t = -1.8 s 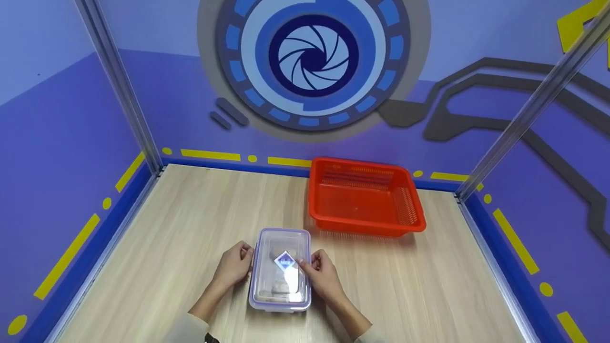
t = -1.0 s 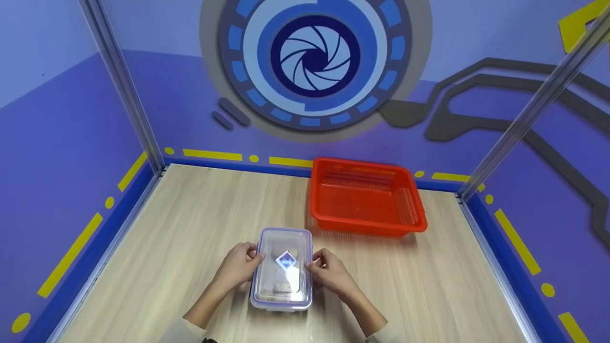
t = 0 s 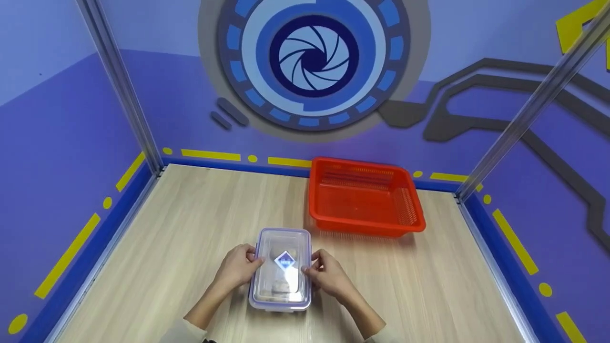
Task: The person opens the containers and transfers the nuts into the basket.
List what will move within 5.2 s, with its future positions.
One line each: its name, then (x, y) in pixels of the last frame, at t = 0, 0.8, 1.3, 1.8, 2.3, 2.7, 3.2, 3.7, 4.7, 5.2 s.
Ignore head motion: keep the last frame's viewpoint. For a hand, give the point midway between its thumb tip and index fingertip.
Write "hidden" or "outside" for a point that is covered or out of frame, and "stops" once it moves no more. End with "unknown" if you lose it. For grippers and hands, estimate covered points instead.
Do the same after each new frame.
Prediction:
clear plastic lid with blue rim: (281, 267) (284, 259) (297, 239) (309, 224) (324, 214) (327, 219) (331, 231) (341, 244) (365, 274) (370, 278)
left hand: (264, 259) (264, 253) (273, 234) (286, 218) (297, 211) (299, 215) (304, 227) (314, 240) (340, 269) (344, 272)
right hand: (309, 268) (312, 259) (323, 239) (341, 226) (357, 220) (362, 221) (365, 230) (371, 239) (391, 268) (395, 275)

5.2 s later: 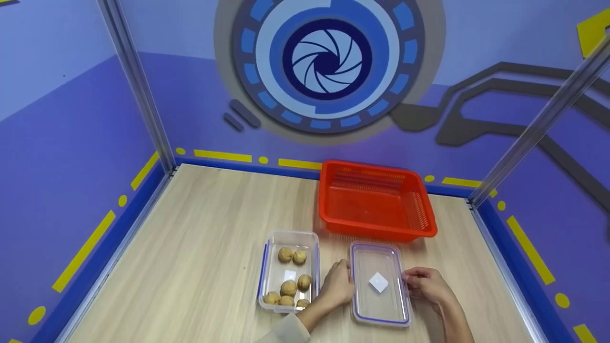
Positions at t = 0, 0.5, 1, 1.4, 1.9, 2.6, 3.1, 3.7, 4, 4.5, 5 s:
left hand: (353, 276) (352, 281) (352, 280) (352, 280) (351, 281) (345, 263) (288, 238) (267, 242) (267, 248) (271, 251) (271, 252)
right hand: (405, 281) (406, 284) (405, 284) (405, 284) (406, 283) (406, 272) (371, 255) (320, 254) (298, 254) (286, 253) (284, 256)

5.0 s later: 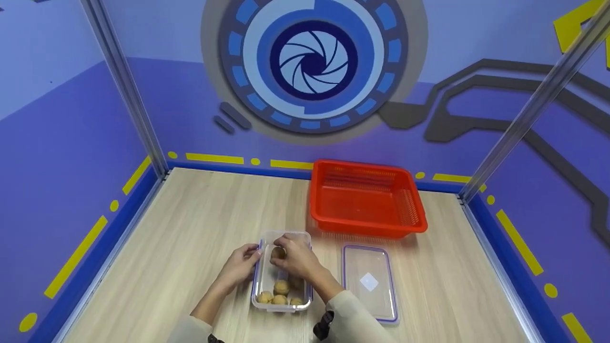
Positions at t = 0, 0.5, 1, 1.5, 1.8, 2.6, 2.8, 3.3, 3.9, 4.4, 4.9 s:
walnut: (278, 253) (277, 257) (277, 257) (276, 255) (275, 254) (301, 212) (313, 203) (336, 197) (344, 202) (343, 206) (342, 215)
right hand: (276, 255) (279, 258) (278, 259) (277, 259) (277, 257) (304, 218) (314, 209) (338, 203) (346, 207) (345, 211) (344, 211)

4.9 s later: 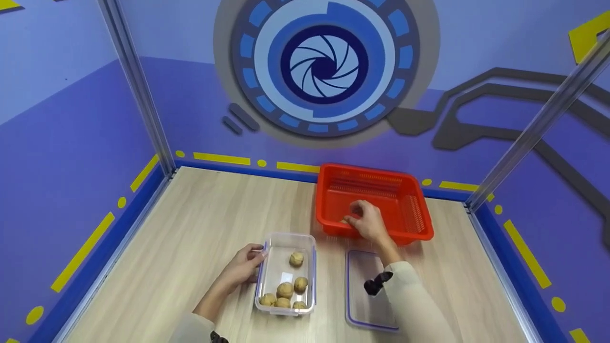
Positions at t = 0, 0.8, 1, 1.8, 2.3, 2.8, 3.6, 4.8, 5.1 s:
walnut: (296, 259) (296, 259) (296, 259) (296, 259) (296, 259) (294, 259) (293, 261) (294, 244) (307, 225)
right hand: (349, 216) (347, 210) (340, 212) (298, 250) (295, 260) (295, 259) (296, 261) (295, 245) (310, 228)

